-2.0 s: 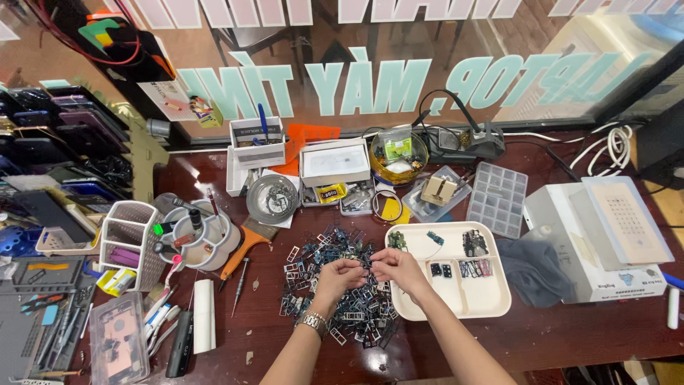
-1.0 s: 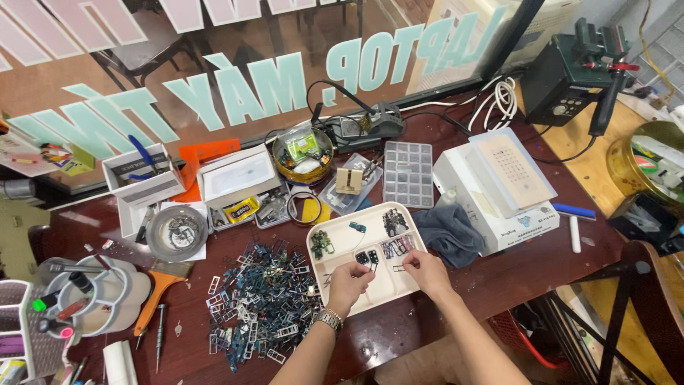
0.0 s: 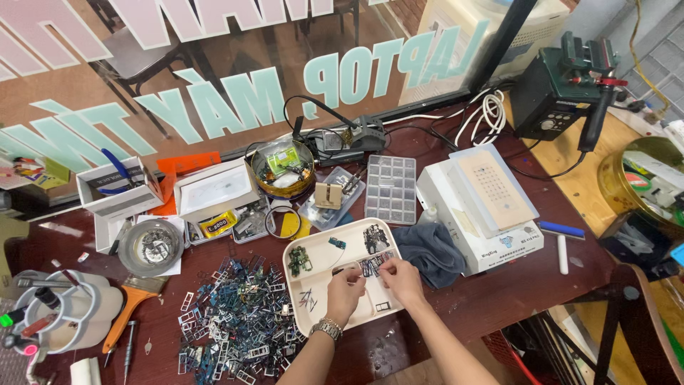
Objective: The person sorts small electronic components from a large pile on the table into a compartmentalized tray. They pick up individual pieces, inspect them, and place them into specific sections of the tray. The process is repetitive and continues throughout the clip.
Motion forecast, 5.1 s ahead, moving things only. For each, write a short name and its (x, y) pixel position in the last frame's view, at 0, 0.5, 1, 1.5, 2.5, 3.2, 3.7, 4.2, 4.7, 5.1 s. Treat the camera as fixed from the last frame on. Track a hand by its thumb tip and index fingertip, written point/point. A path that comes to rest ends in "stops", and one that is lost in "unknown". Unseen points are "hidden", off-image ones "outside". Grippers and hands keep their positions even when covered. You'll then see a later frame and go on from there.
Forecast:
left hand: (363, 278)/(360, 272) (364, 278)/(368, 275) (361, 278)/(364, 276) (358, 280)/(361, 279) (262, 303)/(269, 300) (226, 315)/(231, 311) (249, 305)/(254, 303) (237, 301)/(239, 301) (224, 317)/(225, 313) (229, 314)/(230, 305)
right hand: (381, 271)/(383, 272) (383, 284)/(385, 280) (384, 303)/(384, 297) (380, 298)/(383, 301) (293, 296)/(298, 294) (255, 311)/(255, 302) (265, 306)/(264, 295) (267, 302)/(264, 295) (255, 311)/(251, 304) (251, 300)/(254, 299)

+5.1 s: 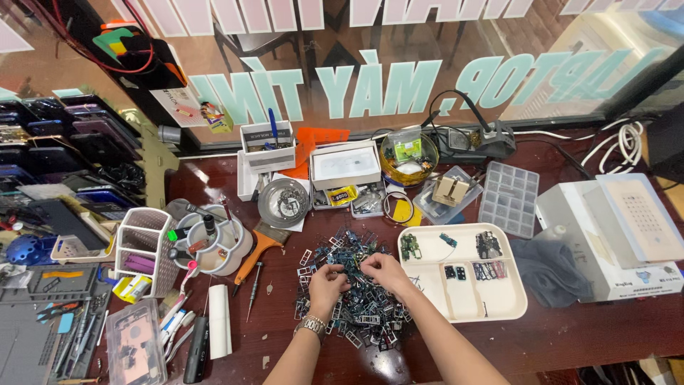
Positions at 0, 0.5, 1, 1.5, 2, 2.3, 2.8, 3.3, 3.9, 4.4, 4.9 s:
small dark metal SIM tray: (357, 267) (367, 264) (406, 277) (470, 285) (459, 286) (455, 290) (466, 282) hidden hidden hidden hidden
thin metal SIM tray: hidden hidden hidden hidden hidden hidden hidden hidden (446, 267) (493, 265) (492, 269)
left hand: (343, 275)/(342, 268) (358, 267)/(364, 260) (409, 274)/(407, 276) (450, 287)/(448, 287) (444, 287)/(443, 291) (443, 286)/(443, 290) (441, 283)/(442, 287) (440, 283)/(443, 285) (446, 269)/(441, 258) (482, 262)/(484, 261) (482, 282)/(484, 268)
right hand: (363, 268)/(363, 269) (375, 262)/(371, 267) (411, 285)/(413, 281) (473, 289)/(477, 291) (463, 293)/(468, 297) (465, 292)/(465, 294) (472, 289)/(464, 283) (471, 285)/(470, 272) (451, 273)/(451, 273) (506, 272)/(505, 268) (506, 272)/(507, 269)

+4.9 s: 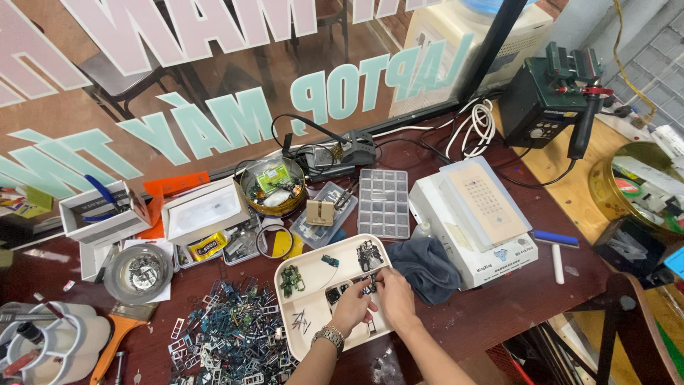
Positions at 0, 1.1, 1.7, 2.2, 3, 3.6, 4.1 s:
gray SIM card tray: hidden hidden (249, 325) (271, 312) (298, 312) (280, 318) (275, 327)
left hand: (367, 298)/(370, 280) (212, 342)/(215, 334) (237, 334)/(242, 327) (247, 319)/(251, 321) (280, 326)/(280, 320) (262, 362)/(263, 356) (259, 366)/(254, 362)
right hand: (380, 284)/(381, 281) (251, 349)/(251, 329) (254, 326)/(257, 326) (276, 320)/(276, 310) (298, 319)/(300, 319) (278, 322)/(286, 322) (274, 333)/(279, 333)

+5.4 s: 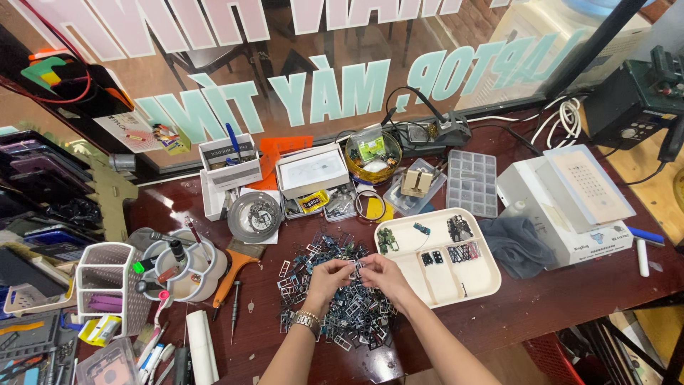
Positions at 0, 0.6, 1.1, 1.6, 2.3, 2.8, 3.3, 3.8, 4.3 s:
gray SIM card tray: (357, 266) (349, 271) (372, 260) (443, 256) (453, 250) hidden hidden hidden hidden
left hand: (352, 268)/(353, 267) (341, 272)/(340, 271) (368, 261)/(371, 261) (440, 259)/(439, 255) (449, 265)/(451, 251) (367, 260)/(368, 257) (342, 282)/(338, 273) (338, 276)/(335, 274) (335, 274)/(337, 267)
right hand: (363, 272)/(361, 265) (357, 273)/(353, 271) (378, 266)/(375, 258) (449, 259)/(448, 256) (459, 247)/(461, 249) (389, 259)/(391, 258) (363, 276)/(362, 274) (355, 304)/(357, 291) (356, 276)/(356, 271)

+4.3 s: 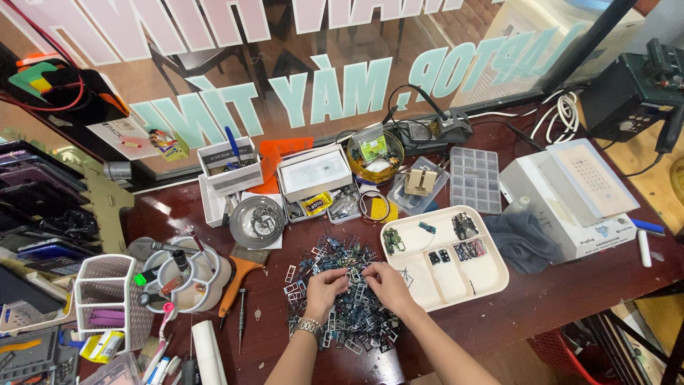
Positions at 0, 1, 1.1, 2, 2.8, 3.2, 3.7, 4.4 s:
silver SIM card tray: (356, 274) (470, 284) (470, 286) (479, 284) stops
light blue SIM card tray: hidden hidden hidden hidden hidden (371, 281) (388, 273) (388, 263)
left hand: (345, 278)/(347, 270) (453, 279)/(457, 276) (454, 281)/(457, 278) (381, 274)/(386, 272) (353, 299)/(349, 299) (367, 282)/(366, 282) (346, 277)/(343, 275) (371, 249)/(364, 239)
right hand: (367, 279)/(366, 275) (476, 273)/(476, 269) (477, 280)/(476, 275) (411, 269)/(407, 264) (371, 284)/(373, 283) (375, 278)/(377, 282) (392, 268)/(387, 264) (390, 268)/(389, 261)

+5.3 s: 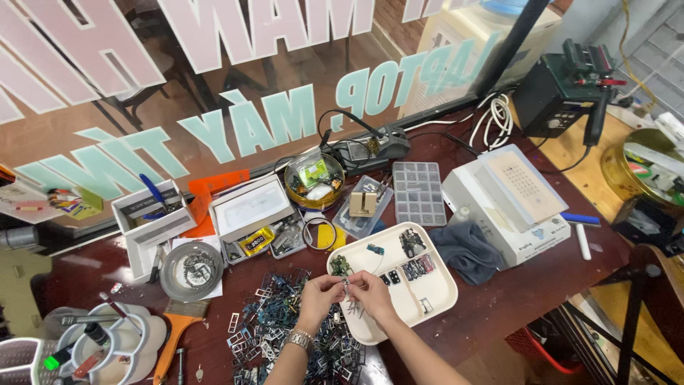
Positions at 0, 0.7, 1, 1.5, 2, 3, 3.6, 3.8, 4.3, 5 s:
light blue SIM card tray: (346, 283) (429, 299) (425, 302) stops
left hand: (342, 284)/(344, 281) (425, 303)/(428, 296) (418, 303)/(420, 296) (348, 297)/(348, 289) (307, 338)/(305, 329) (297, 351)/(289, 334) (293, 337)/(290, 332) (291, 328)/(288, 326) (291, 337)/(287, 333) (297, 324)/(296, 315)
right hand: (349, 287)/(347, 282) (438, 294)/(437, 286) (436, 295)/(431, 283) (360, 294)/(360, 288) (325, 345)/(312, 312) (324, 314)/(325, 306) (315, 324)/(311, 313) (310, 334)/(304, 318) (320, 317)/(323, 310) (309, 325)/(303, 317)

